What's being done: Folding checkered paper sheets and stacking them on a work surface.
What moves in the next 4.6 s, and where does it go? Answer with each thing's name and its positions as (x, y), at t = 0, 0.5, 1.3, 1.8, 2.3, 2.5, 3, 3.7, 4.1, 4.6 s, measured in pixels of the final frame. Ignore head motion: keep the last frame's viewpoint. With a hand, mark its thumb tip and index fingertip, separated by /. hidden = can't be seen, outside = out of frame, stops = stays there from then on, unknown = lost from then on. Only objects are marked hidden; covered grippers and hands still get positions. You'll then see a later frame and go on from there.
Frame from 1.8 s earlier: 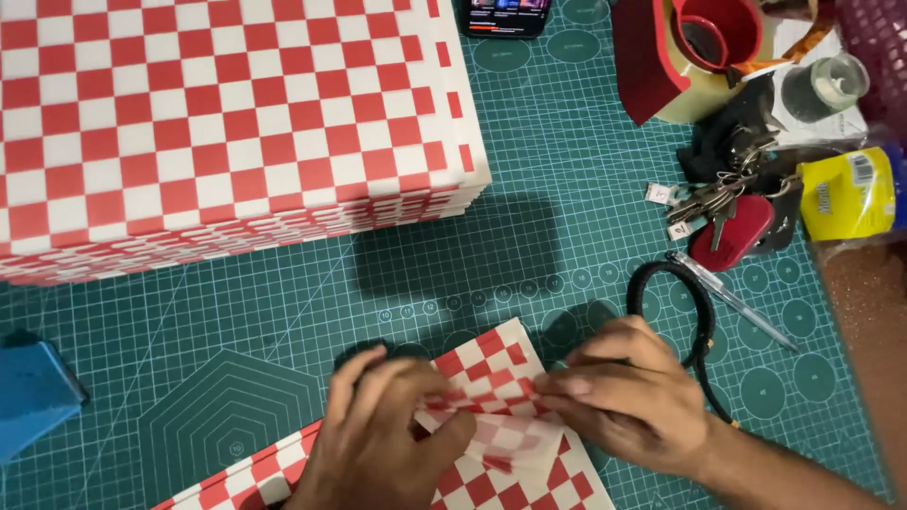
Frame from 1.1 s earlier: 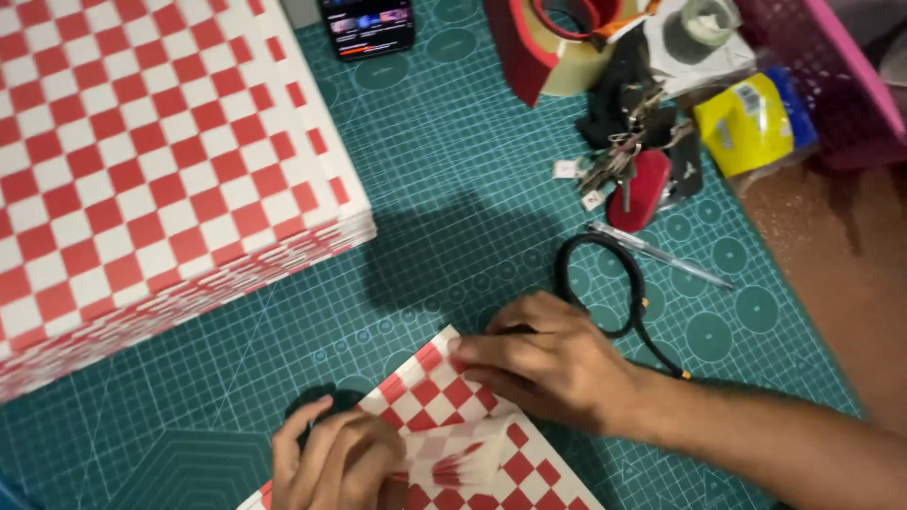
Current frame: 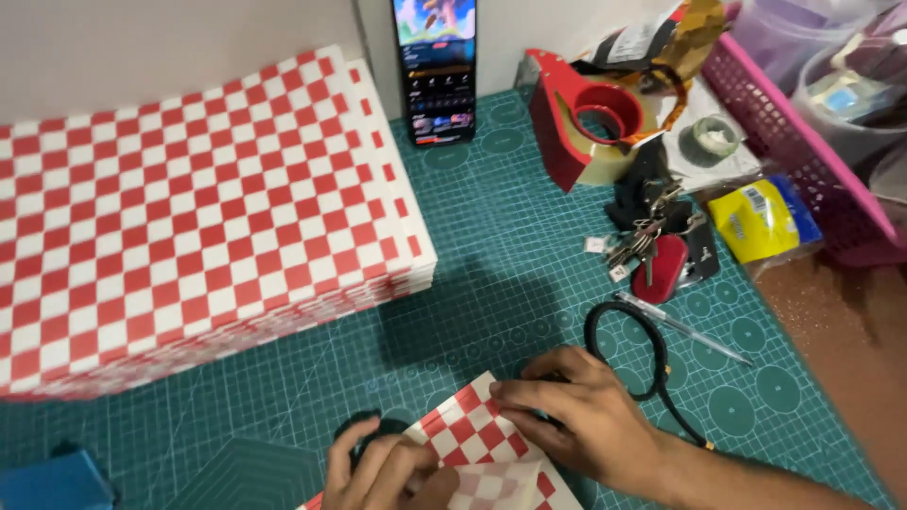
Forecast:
batch of red checkered paper sheets: (461, 473) (448, 484) (440, 493) outside outside outside (432, 507) (443, 508) (445, 484) (447, 480)
left hand: (425, 473)/(447, 491) (409, 462)/(442, 486) (440, 458)/(447, 474) (439, 483)/(454, 462) (412, 473)/(440, 490) (446, 481)/(451, 476) (434, 467)/(448, 465) (424, 486)/(439, 503) (411, 473)/(435, 489) (417, 470)/(429, 482)
right hand: (503, 415)/(501, 394) (506, 421)/(502, 387) (519, 448)/(523, 432) (509, 427)/(506, 395) (507, 422)/(503, 393) (515, 453)/(524, 427) (518, 449)/(533, 425) (513, 423)/(506, 393) (524, 448)/(525, 432) (514, 432)/(506, 417)

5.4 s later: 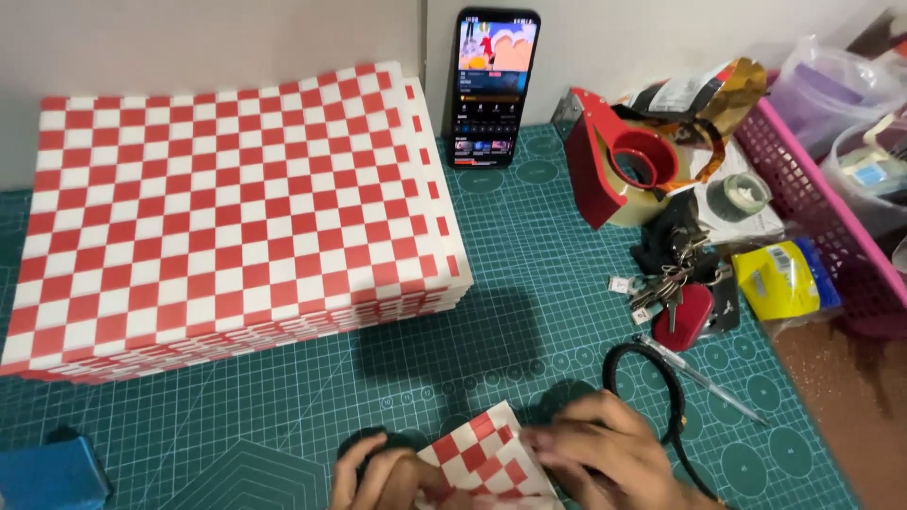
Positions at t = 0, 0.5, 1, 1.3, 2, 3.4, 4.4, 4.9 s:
batch of red checkered paper sheets: (465, 484) (464, 486) (464, 488) (465, 486) (464, 486) (455, 507) stops
left hand: (445, 487)/(439, 501) (440, 478)/(441, 467) (425, 490)/(436, 505) (435, 474)/(438, 485) (435, 488)/(435, 499) (433, 494)/outside (440, 472)/(457, 496) (451, 490)/(446, 449)
right hand: (549, 461)/(542, 446) (535, 466)/(530, 453) (517, 454)/(519, 435) (540, 480)/(532, 458) (538, 476)/(541, 453) (522, 452)/(517, 416) (536, 468)/(546, 451) (529, 462)/(524, 442)

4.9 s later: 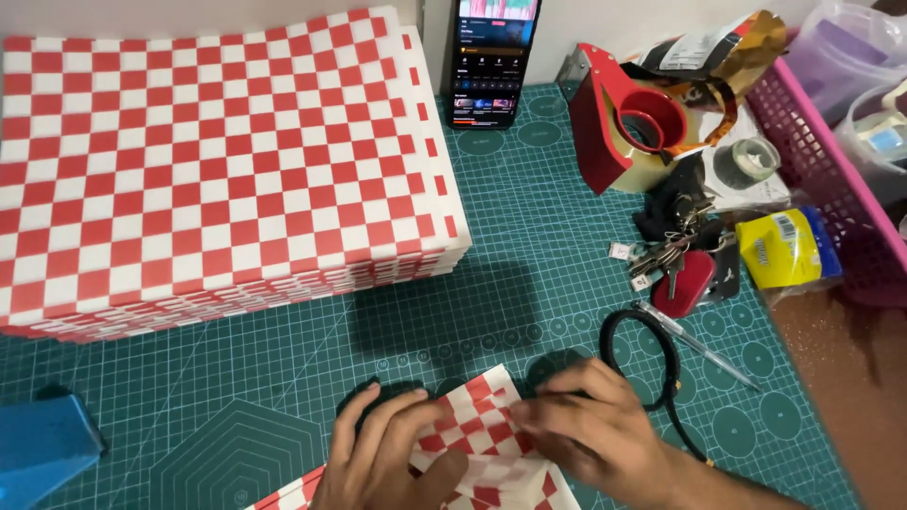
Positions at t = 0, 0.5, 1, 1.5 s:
batch of red checkered paper sheets: (446, 475) (440, 487) (435, 492) (439, 505)
left hand: (446, 455)/(441, 416) (436, 449)/(452, 464) (421, 450)/(446, 469) (429, 447)/(449, 474)
right hand: (524, 428)/(519, 409) (519, 420)/(521, 392) (518, 419)/(520, 397) outside/(540, 415)

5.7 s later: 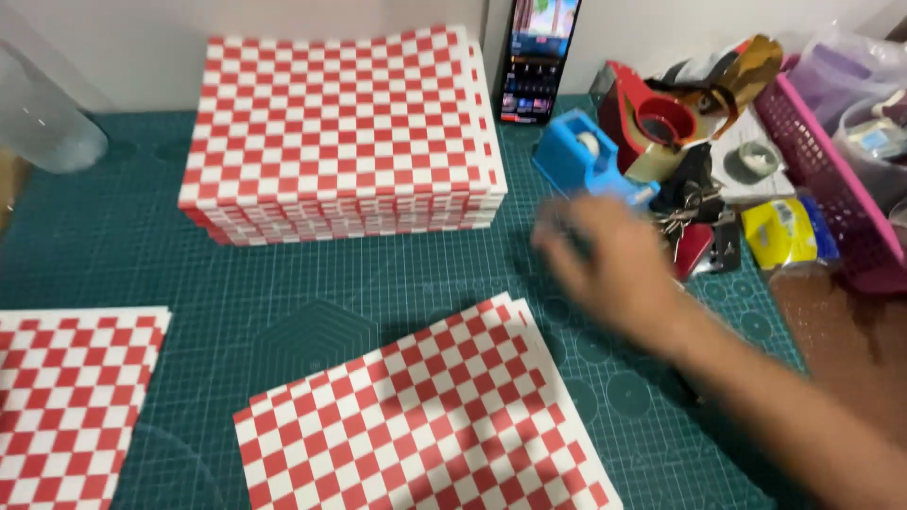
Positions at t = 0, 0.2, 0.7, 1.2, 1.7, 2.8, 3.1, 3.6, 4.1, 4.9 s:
batch of red checkered paper sheets: (422, 432) (426, 455) (435, 448) (429, 430) (426, 422) (429, 426) (429, 417) stops
left hand: (122, 299)/(122, 274) (263, 338)/(258, 316) (472, 363)/(464, 328) (483, 364)/(467, 319) (462, 351)/(457, 361) (452, 350)/(464, 363) (453, 349)/(466, 363) (439, 360)/(455, 383) (427, 361)/(453, 384) (445, 351)/(466, 368)
right hand: (540, 240)/(536, 215) (521, 345)/(505, 309) (534, 343)/(533, 292) (529, 346)/(540, 297) (554, 352)/(561, 305) (537, 355)/(542, 309) (556, 343)/(562, 307) (540, 354)/(546, 303) stops

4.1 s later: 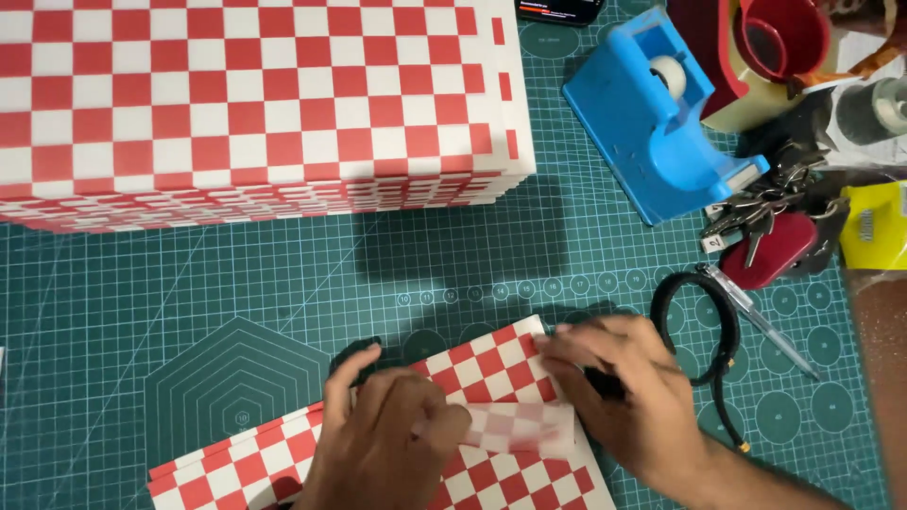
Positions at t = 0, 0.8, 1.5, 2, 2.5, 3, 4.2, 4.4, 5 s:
batch of red checkered paper sheets: (408, 465) (410, 467) (408, 465) (409, 466) (412, 466) (413, 464) (413, 462) (413, 466) (426, 445)
left hand: (397, 408)/(434, 442) (423, 398)/(451, 417) (438, 403)/(459, 419) (434, 399)/(454, 422) (418, 400)/(444, 422) (437, 388)/(451, 411) (437, 399)/(443, 397) (455, 406)/(442, 415) (442, 398)/(454, 412)
right hand: (545, 377)/(563, 327) (547, 380)/(564, 323) (575, 378)/(589, 339) (565, 370)/(574, 328) (571, 368)/(586, 326) (573, 376)/(592, 348) (542, 384)/(561, 336) (568, 385)/(586, 349) (552, 393)/(570, 362)

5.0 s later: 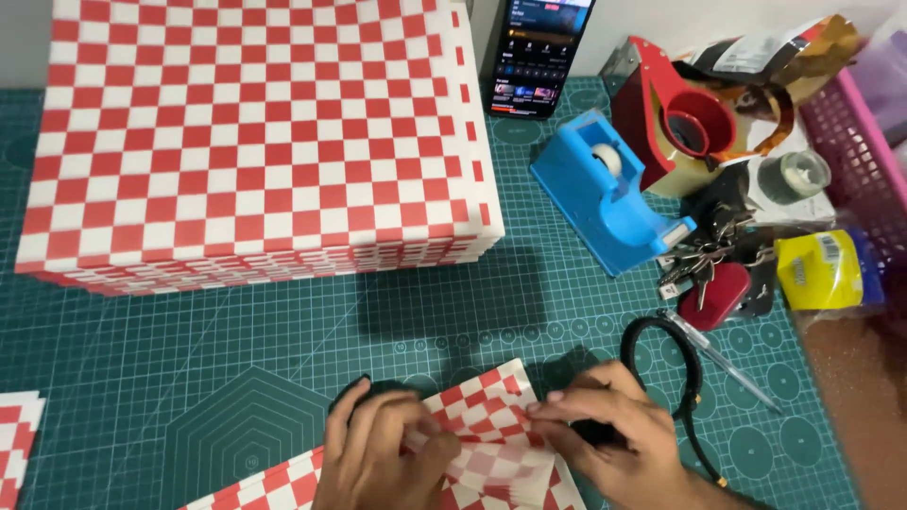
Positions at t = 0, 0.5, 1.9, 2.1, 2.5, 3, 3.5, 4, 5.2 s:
batch of red checkered paper sheets: (425, 479) (427, 475) (437, 468) (438, 469) (449, 455) (445, 457) stops
left hand: (439, 435)/(450, 448) (441, 443)/(432, 396) (397, 435)/(421, 458) (426, 443)/(446, 461) (397, 444)/(416, 463) (423, 434)/(429, 448) (437, 432)/(435, 436) (459, 427)/(432, 396) (475, 451)/(451, 445)
right hand: (538, 426)/(550, 394) (535, 421)/(545, 387) (527, 411)/(534, 370) (529, 413)/(535, 371) (529, 412)/(526, 374) (543, 414)/(543, 385) (538, 425)/(538, 399) (528, 421)/(529, 394) (538, 421)/(538, 403)

